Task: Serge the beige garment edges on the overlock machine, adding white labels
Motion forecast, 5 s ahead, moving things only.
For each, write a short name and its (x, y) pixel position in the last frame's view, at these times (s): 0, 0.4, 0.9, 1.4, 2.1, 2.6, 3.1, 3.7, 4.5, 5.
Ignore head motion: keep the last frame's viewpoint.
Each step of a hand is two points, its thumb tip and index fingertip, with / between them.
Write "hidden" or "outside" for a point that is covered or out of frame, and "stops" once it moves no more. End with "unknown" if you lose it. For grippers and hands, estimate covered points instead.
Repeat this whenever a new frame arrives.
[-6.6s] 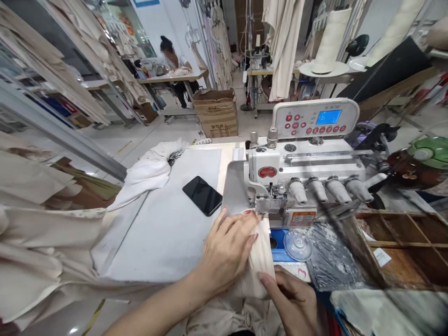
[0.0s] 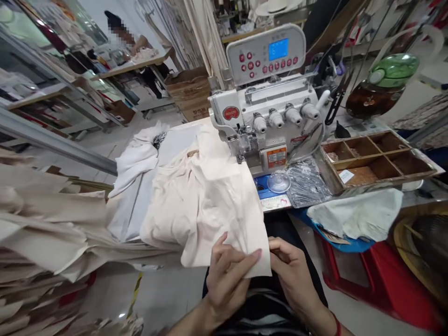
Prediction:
beige garment: (203, 205) (201, 201) (203, 200) (208, 208) (201, 210) (203, 180) (200, 167) (187, 157) (180, 169) (167, 192)
left hand: (241, 260)/(259, 254) (250, 266)/(259, 264) (229, 256)/(234, 253) (252, 278)/(263, 275) (245, 271)/(258, 266) (196, 164)/(202, 170) (203, 133)/(206, 131) (234, 143)/(234, 146) (244, 73)/(256, 97) unknown
right hand: (255, 255)/(261, 259) (262, 263)/(262, 238) (254, 222)/(250, 217) (257, 274)/(259, 279) unknown

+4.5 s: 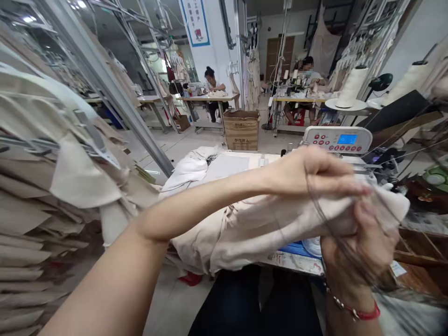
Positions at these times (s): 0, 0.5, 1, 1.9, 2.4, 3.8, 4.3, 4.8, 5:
beige garment: (266, 219) (241, 232) (222, 242) (218, 216) (218, 221) (214, 216) (213, 215) (212, 214) (218, 217)
small white label: hidden hidden hidden hidden hidden hidden hidden (267, 220) (278, 240)

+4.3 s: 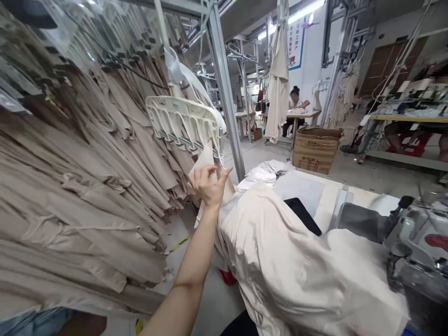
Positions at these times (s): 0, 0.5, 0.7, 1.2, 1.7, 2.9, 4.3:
beige garment: (275, 242) (276, 241) (281, 248) (281, 248) (281, 248) (287, 252) (283, 251)
small white label: hidden (360, 297) outside outside outside (395, 306) (388, 285)
left hand: (227, 166)/(218, 171) (340, 302)/(343, 310) outside outside outside (382, 287)/(374, 293) (366, 283)/(391, 294)

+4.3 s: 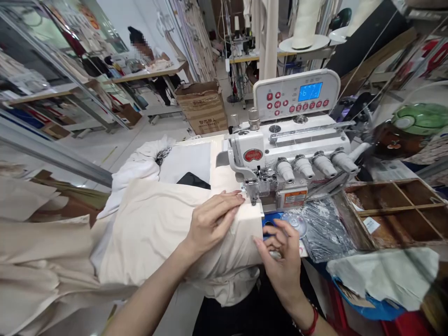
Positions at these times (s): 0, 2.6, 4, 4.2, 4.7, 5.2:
beige garment: (178, 233) (209, 232) (211, 217) (213, 218) (210, 211) (207, 211)
left hand: (234, 208)/(247, 204) (211, 174)/(211, 183) (229, 188)/(224, 173) (227, 167)/(223, 160) (221, 141)/(214, 122) unknown
right hand: (256, 239)/(267, 227) (255, 238)/(255, 257) (252, 273)/(253, 291) (255, 282)/(250, 295) (257, 270)/(252, 261) (260, 238)/(250, 246)

